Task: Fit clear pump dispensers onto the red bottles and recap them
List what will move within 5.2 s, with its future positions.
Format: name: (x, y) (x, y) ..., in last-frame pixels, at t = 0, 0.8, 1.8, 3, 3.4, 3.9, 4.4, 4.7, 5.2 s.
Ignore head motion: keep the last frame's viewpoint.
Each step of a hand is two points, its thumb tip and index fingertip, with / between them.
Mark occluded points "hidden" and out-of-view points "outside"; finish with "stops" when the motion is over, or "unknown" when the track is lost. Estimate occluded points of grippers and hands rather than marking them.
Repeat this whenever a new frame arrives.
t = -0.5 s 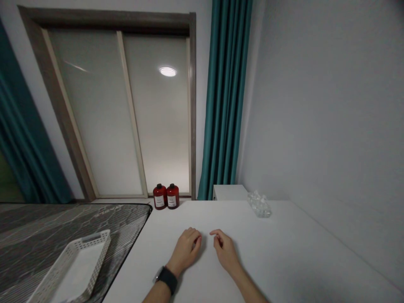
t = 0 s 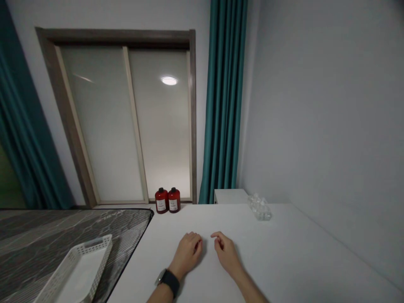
red bottle with white label: (174, 201) (174, 201) (174, 201) (175, 202) (182, 206) (212, 241) (213, 243) (213, 243) (209, 243)
black bottle cap: (174, 189) (174, 189) (174, 189) hidden hidden (209, 220) (213, 227) (213, 225) (210, 228)
left hand: (199, 241)/(201, 248) (200, 239)/(202, 246) (201, 239)/(203, 247) (176, 194)/(178, 190) (182, 196)/(185, 192) (208, 224)/(212, 216) (207, 243)/(207, 225) (206, 237)/(208, 223) (212, 246)/(206, 224)
right hand: (214, 240)/(210, 239) (214, 240)/(210, 239) (213, 241)/(209, 242) (212, 243)/(207, 245) (212, 243)/(207, 243) (222, 231)/(217, 227) (222, 231)/(218, 228) (225, 229)/(220, 227) (223, 231)/(216, 227)

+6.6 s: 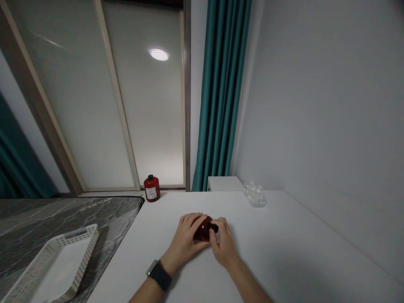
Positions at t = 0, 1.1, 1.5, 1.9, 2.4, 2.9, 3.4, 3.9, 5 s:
red bottle with white label: (203, 229) (203, 229) (202, 228) (203, 228) (203, 228) (203, 228) (200, 225) (193, 225) (195, 229)
black bottle cap: (215, 228) (216, 227) (215, 227) (216, 227) (216, 227) (217, 227) (221, 222) (220, 222) (212, 217)
left hand: (210, 242)/(208, 217) (209, 240)/(208, 217) (209, 239)/(208, 216) (209, 239)/(208, 216) (209, 240)/(208, 216) (209, 240)/(208, 217) (204, 235)/(201, 211) (195, 224)/(191, 207) (189, 224)/(189, 213)
right hand: (212, 230)/(209, 224) (214, 230)/(211, 221) (214, 226)/(213, 219) (214, 230)/(211, 222) (214, 230)/(212, 222) (214, 230)/(212, 222) (219, 224)/(216, 217) (215, 220)/(215, 220) (209, 217)/(209, 219)

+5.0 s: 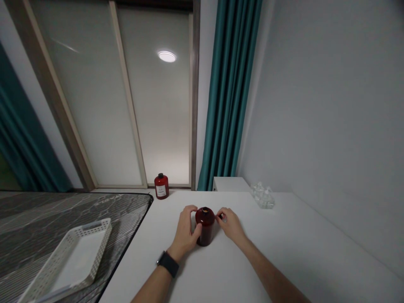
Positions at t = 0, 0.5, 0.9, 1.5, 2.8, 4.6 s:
red bottle with white label: (205, 226) (205, 226) (202, 221) (203, 221) (205, 216) (205, 216)
black bottle cap: (220, 216) (218, 205) stops
clear square bottle: (266, 201) (266, 201) (266, 201) (266, 201) (266, 201) (244, 215)
clear square bottle with pump: (258, 193) (258, 193) (258, 193) (258, 193) (258, 193) (235, 201)
right hand: (217, 216)/(217, 218) (216, 206)/(215, 200) (219, 204)/(217, 200) (218, 215)/(213, 208) (240, 206)/(235, 201) (233, 196)/(234, 191)

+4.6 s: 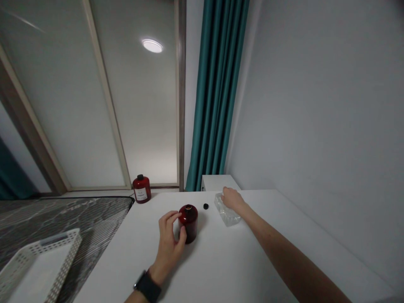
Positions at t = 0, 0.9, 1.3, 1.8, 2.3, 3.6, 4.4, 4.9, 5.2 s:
clear square bottle: (230, 215) (231, 213) (212, 229) (202, 251) (203, 248) (204, 253) (205, 248) (205, 246) (204, 245)
clear pump dispenser head: hidden (231, 202) (212, 222) (197, 249) (197, 243) (200, 247) (202, 239) stops
left hand: (181, 226)/(181, 215) (180, 226)/(178, 214) (185, 237)/(188, 223) (201, 255)/(203, 242) (202, 250)/(202, 239) (207, 260)/(197, 254) (201, 253)/(192, 247) (202, 257)/(199, 221) (202, 258)/(199, 222)
right hand: (220, 196)/(221, 191) (227, 216)/(235, 200) (211, 240)/(216, 213) (201, 266)/(204, 234) (197, 263)/(202, 231) (203, 280)/(201, 245) (204, 268)/(203, 240) (205, 264)/(203, 239) (204, 264)/(203, 238)

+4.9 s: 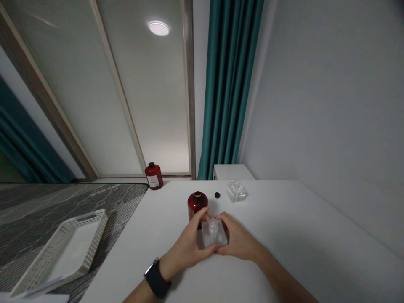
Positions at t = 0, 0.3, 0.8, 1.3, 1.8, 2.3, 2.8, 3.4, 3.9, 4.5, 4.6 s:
clear pump dispenser head: (213, 226) (214, 226) (212, 226) (212, 226) (212, 224) (205, 220) (202, 216) (198, 214) stops
left hand: (212, 244)/(208, 209) (212, 245)/(209, 210) (210, 239)/(206, 206) (209, 238)/(208, 209) (209, 235)/(209, 209) (205, 226)/(204, 209) (201, 222)/(199, 205) (197, 218)/(191, 203) (197, 217)/(191, 203) (197, 216)/(187, 205) (197, 217)/(187, 205)
right hand: (215, 251)/(214, 226) (214, 251)/(214, 226) (215, 251)/(213, 226) (216, 251)/(213, 225) (214, 252)/(212, 224) (214, 253)/(213, 225) (214, 252)/(213, 225) (215, 251)/(213, 226) (215, 251)/(213, 225) (213, 243)/(215, 220) (213, 243)/(216, 219)

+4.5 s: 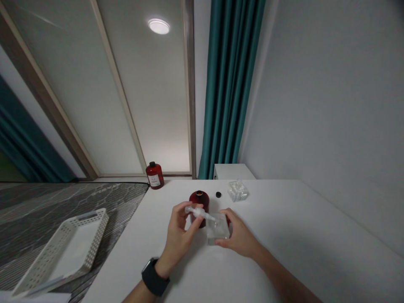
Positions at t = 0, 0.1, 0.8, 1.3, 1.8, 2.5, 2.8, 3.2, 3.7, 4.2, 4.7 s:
clear pump dispenser head: (199, 212) (199, 212) (199, 213) (194, 209) (166, 202) (171, 194) (172, 195) (168, 197) stops
left hand: (199, 215)/(189, 204) (199, 216)/(189, 205) (200, 216)/(192, 205) (194, 212)/(187, 200) (166, 197)/(160, 181) (168, 200)/(169, 188) (170, 201)/(169, 189) (168, 201)/(167, 189) (167, 204)/(166, 192) (190, 209)/(184, 187) (200, 218)/(195, 196)
right hand: (215, 243)/(217, 220) (215, 242)/(218, 219) (216, 240)/(218, 218) (216, 241)/(217, 219) (218, 241)/(217, 220) (219, 240)/(216, 219) (219, 239)/(217, 220) (219, 240)/(216, 219) (219, 240)/(216, 218) (219, 240)/(217, 220) (219, 235)/(220, 216)

